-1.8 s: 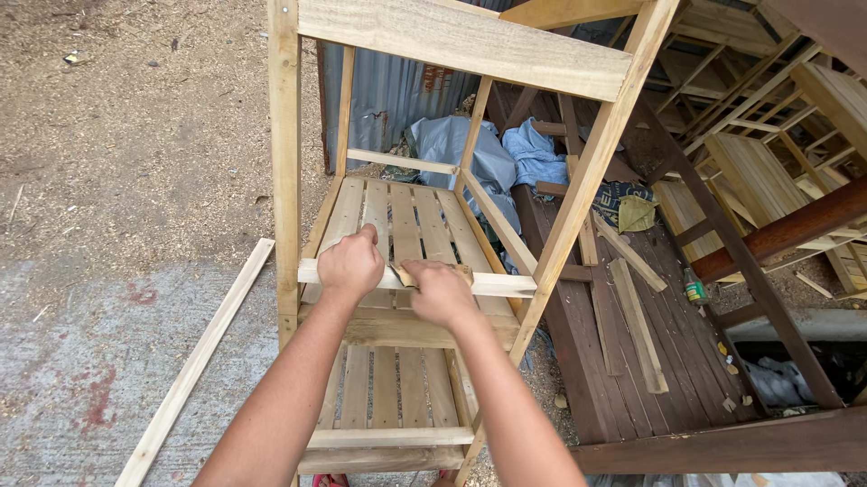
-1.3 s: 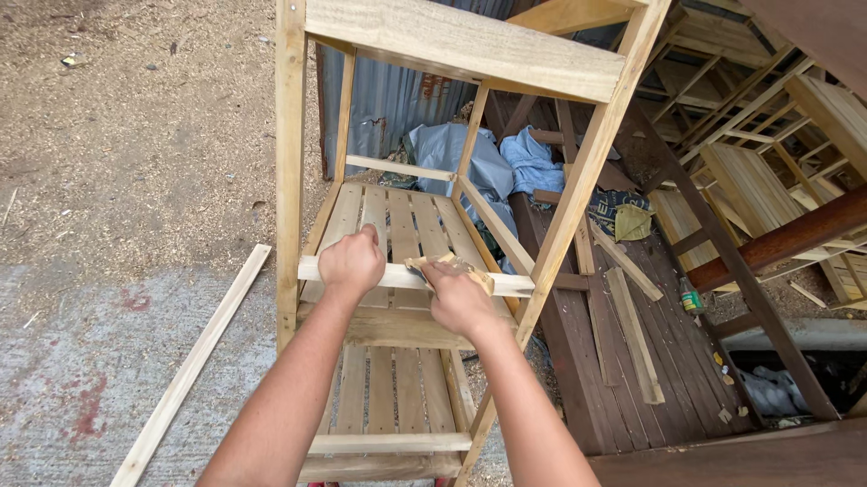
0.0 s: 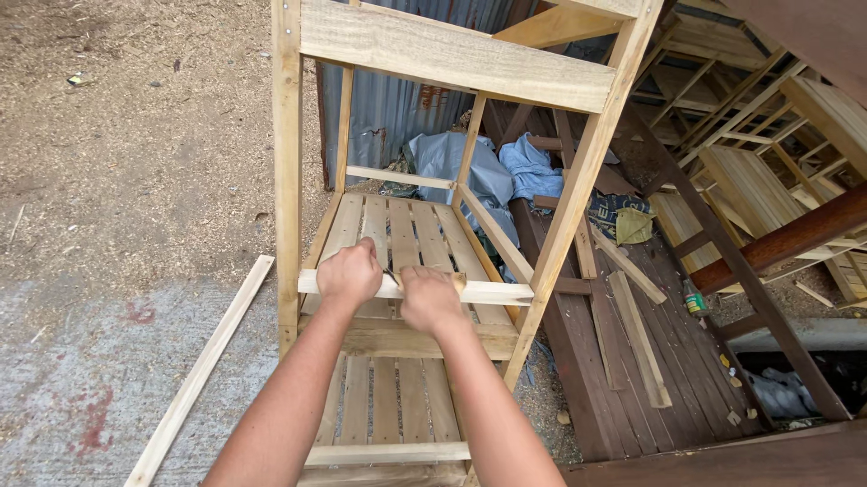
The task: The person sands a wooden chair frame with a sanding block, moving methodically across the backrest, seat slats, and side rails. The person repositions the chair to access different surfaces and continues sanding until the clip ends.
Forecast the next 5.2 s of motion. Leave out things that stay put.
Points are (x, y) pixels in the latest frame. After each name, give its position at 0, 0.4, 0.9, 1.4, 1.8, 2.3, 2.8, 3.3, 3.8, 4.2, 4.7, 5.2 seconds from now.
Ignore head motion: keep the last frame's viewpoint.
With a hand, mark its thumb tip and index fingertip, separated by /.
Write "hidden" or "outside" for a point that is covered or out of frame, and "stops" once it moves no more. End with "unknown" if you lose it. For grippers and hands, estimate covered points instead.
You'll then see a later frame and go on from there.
worn black and tan sandpaper: (427, 281) (427, 283) (431, 287) (411, 281) (497, 267) (481, 264) (435, 262) (461, 270) (493, 278) (506, 275) (493, 276) (487, 304)
right hand: (418, 306)/(411, 290) (414, 302)/(406, 270) (417, 303)/(412, 262) (403, 309)/(398, 297) (511, 284)/(500, 266) (508, 267)/(514, 236) (414, 304)/(422, 274) (454, 280)/(451, 267) (501, 302)/(493, 270) (487, 284)/(496, 272) (483, 289)/(483, 286) (497, 307)/(480, 319)

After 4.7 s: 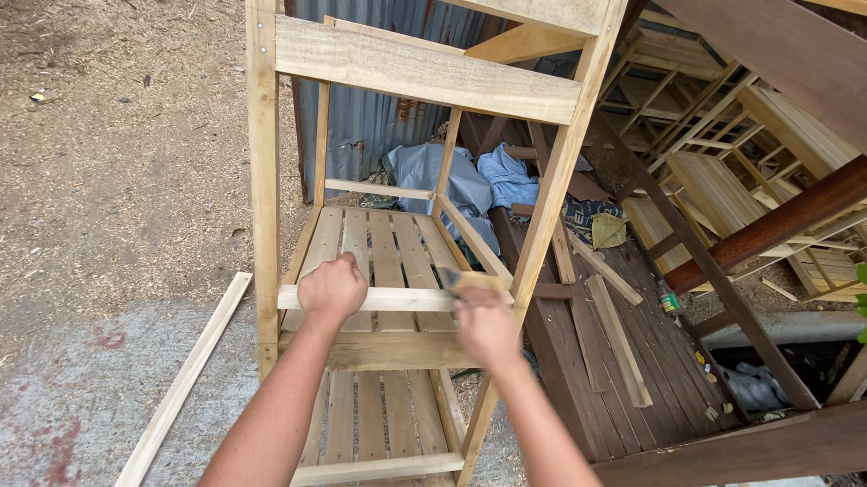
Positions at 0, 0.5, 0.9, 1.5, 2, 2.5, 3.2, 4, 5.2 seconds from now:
pale wooden slatted chair frame: (400, 260) (393, 261) (389, 254) (382, 246) (378, 246) (379, 246) (372, 251) stops
worn black and tan sandpaper: (474, 285) (469, 314) (458, 278) (419, 286) (467, 234) (480, 260) (483, 240) (474, 263) (483, 276)
left hand: (352, 271)/(353, 270) (350, 267)/(351, 268) (392, 279)/(380, 273) (416, 285)/(384, 292) (458, 247)/(455, 239) (486, 258)/(494, 274) (483, 257)/(486, 279) (478, 281)/(481, 300) (499, 284)/(490, 269)
right hand: (464, 299)/(464, 296) (479, 316)/(463, 328) (490, 269)/(484, 268) (461, 262)/(468, 257) (488, 293)/(496, 268) (473, 306)/(503, 269) (462, 309)/(483, 279) (464, 311)/(474, 291) (465, 306)/(474, 284)

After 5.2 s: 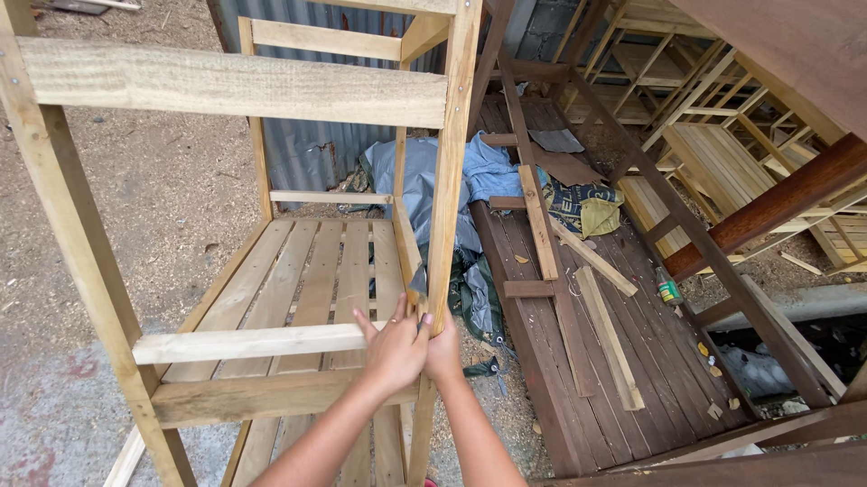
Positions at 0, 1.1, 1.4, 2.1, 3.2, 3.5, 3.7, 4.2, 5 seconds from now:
pale wooden slatted chair frame: (301, 271) (301, 267) (303, 263) (300, 258) (296, 244) (294, 246) (295, 246) (290, 252) (297, 267)
worn black and tan sandpaper: (417, 291) (418, 257) (433, 134) (414, 251) (468, 151) (454, 233) (469, 138) (462, 314) (536, 255)
left hand: (431, 300)/(429, 281) (432, 251)/(422, 233) (442, 180)/(429, 166) (430, 253)/(429, 241) (434, 184)/(454, 139) (426, 254)/(445, 209) (432, 172)/(450, 125) (434, 346)/(456, 302) (412, 277)/(421, 275)
right hand: (408, 322)/(421, 296) (397, 332)/(418, 301) (394, 330)/(417, 304) (391, 334)/(417, 299) (390, 313)/(416, 281) (394, 313)/(420, 277) (390, 312)/(417, 280) (410, 325)/(419, 291) (516, 262)/(527, 241)

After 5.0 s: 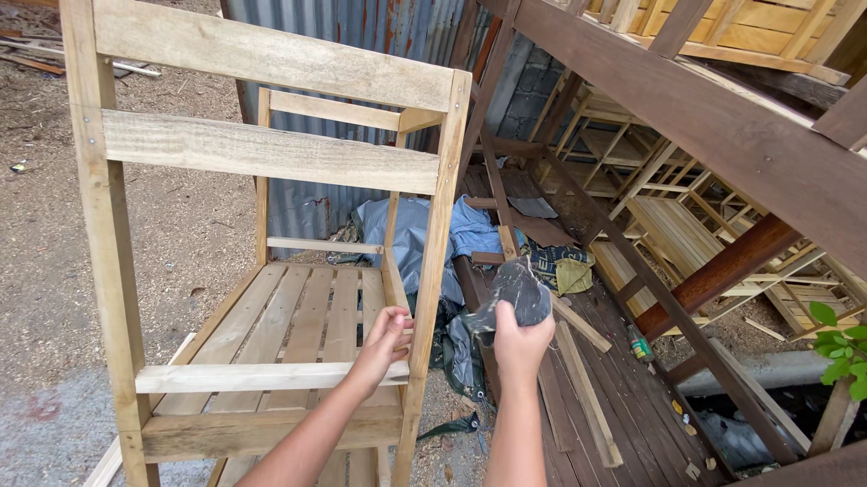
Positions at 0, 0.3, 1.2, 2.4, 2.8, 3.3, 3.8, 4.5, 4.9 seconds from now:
pale wooden slatted chair frame: (291, 304) (291, 303) (283, 303) (291, 286) (291, 290) (289, 291) (289, 288) (294, 277) (291, 278)
worn black and tan sandpaper: (512, 298) (430, 290) (411, 371) (443, 193) (442, 276) (448, 270) (468, 129) (450, 208) (466, 116)
left hand: (399, 318)/(407, 318) (412, 326)/(418, 319) (399, 330)/(413, 335) (407, 285)/(399, 289) (438, 93)/(419, 101) (439, 99)/(420, 112) (437, 95)/(417, 110) (397, 80)/(382, 103) (397, 74)/(382, 98)
right hand: (495, 303)/(504, 285) (421, 296)/(450, 258) (420, 346)/(442, 314) (452, 179)/(450, 174) (449, 251)/(464, 226) (455, 251)/(477, 220) (475, 126)/(513, 91) (459, 201)/(492, 167) (472, 129)/(505, 95)

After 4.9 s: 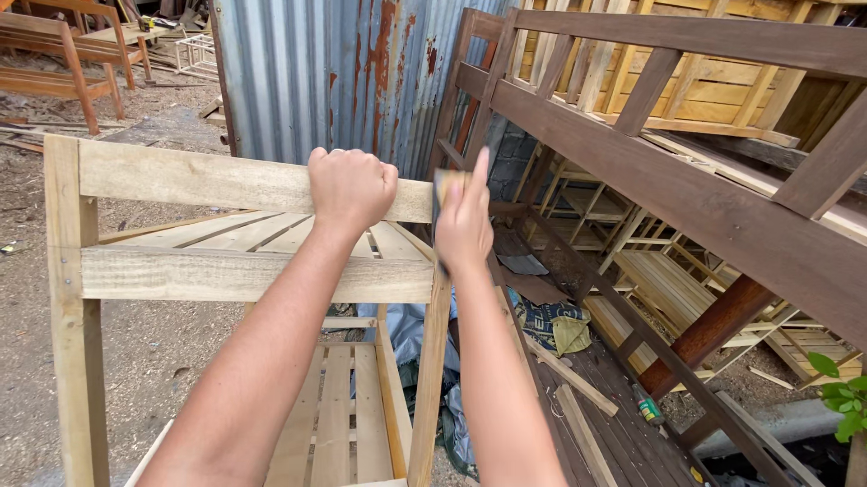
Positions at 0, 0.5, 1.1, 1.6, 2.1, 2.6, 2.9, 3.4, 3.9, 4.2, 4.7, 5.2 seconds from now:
pale wooden slatted chair frame: (274, 368) (280, 374) (283, 371) (278, 373) (277, 370) (272, 361) (274, 361) (301, 367) (304, 362) (315, 357) (305, 352) (293, 348)
worn black and tan sandpaper: (448, 196) (433, 387) (428, 453) (437, 364) (452, 248) (421, 250) (371, 261) (197, 281) (362, 276) (267, 293) (205, 267) (174, 266)
left hand: (381, 162)/(368, 183) (387, 168)/(374, 195) (390, 166)/(376, 187) (386, 168)/(372, 192) (355, 177)/(348, 162) (107, 234)/(68, 241) (97, 252)/(55, 261) (80, 261)/(161, 286) (122, 254)/(186, 299) (133, 241)/(192, 285) (129, 248)/(189, 258) (120, 235)/(176, 265)
right hand: (455, 208)/(484, 176) (452, 356)/(471, 322) (436, 424)/(457, 388) (445, 343)/(472, 313) (459, 212)/(475, 198) (377, 264)/(467, 209) (347, 262)/(407, 222) (132, 292)/(174, 244) (338, 272)/(392, 245) (230, 340)/(246, 261) (162, 294)/(183, 230) (156, 285)/(145, 241)

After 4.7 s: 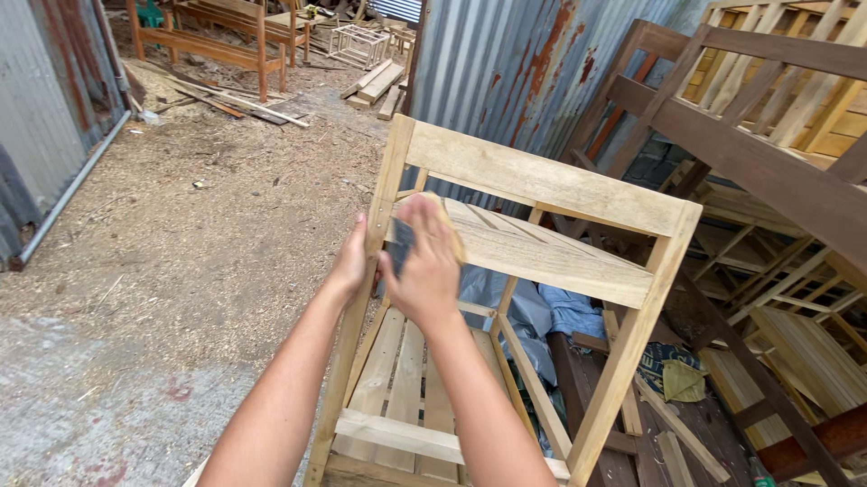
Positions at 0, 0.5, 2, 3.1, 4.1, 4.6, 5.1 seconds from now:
pale wooden slatted chair frame: (474, 331) (469, 325) (469, 329) (464, 340) (445, 344) (460, 341) (467, 338)
worn black and tan sandpaper: (423, 237) (397, 231) (409, 228) (402, 238) (580, 284) (651, 287) (419, 149)
left hand: (360, 209)/(394, 225) (359, 197)/(386, 230) (352, 196)/(383, 235) (364, 206)/(360, 243) (344, 208)/(352, 246) (346, 212)/(352, 244) (350, 140)/(379, 177)
right hand: (385, 252)/(415, 202) (381, 244)/(382, 205) (378, 262)/(396, 211) (366, 267)/(396, 216) (540, 269)/(608, 260) (626, 279)/(682, 254) (385, 184)/(412, 127)

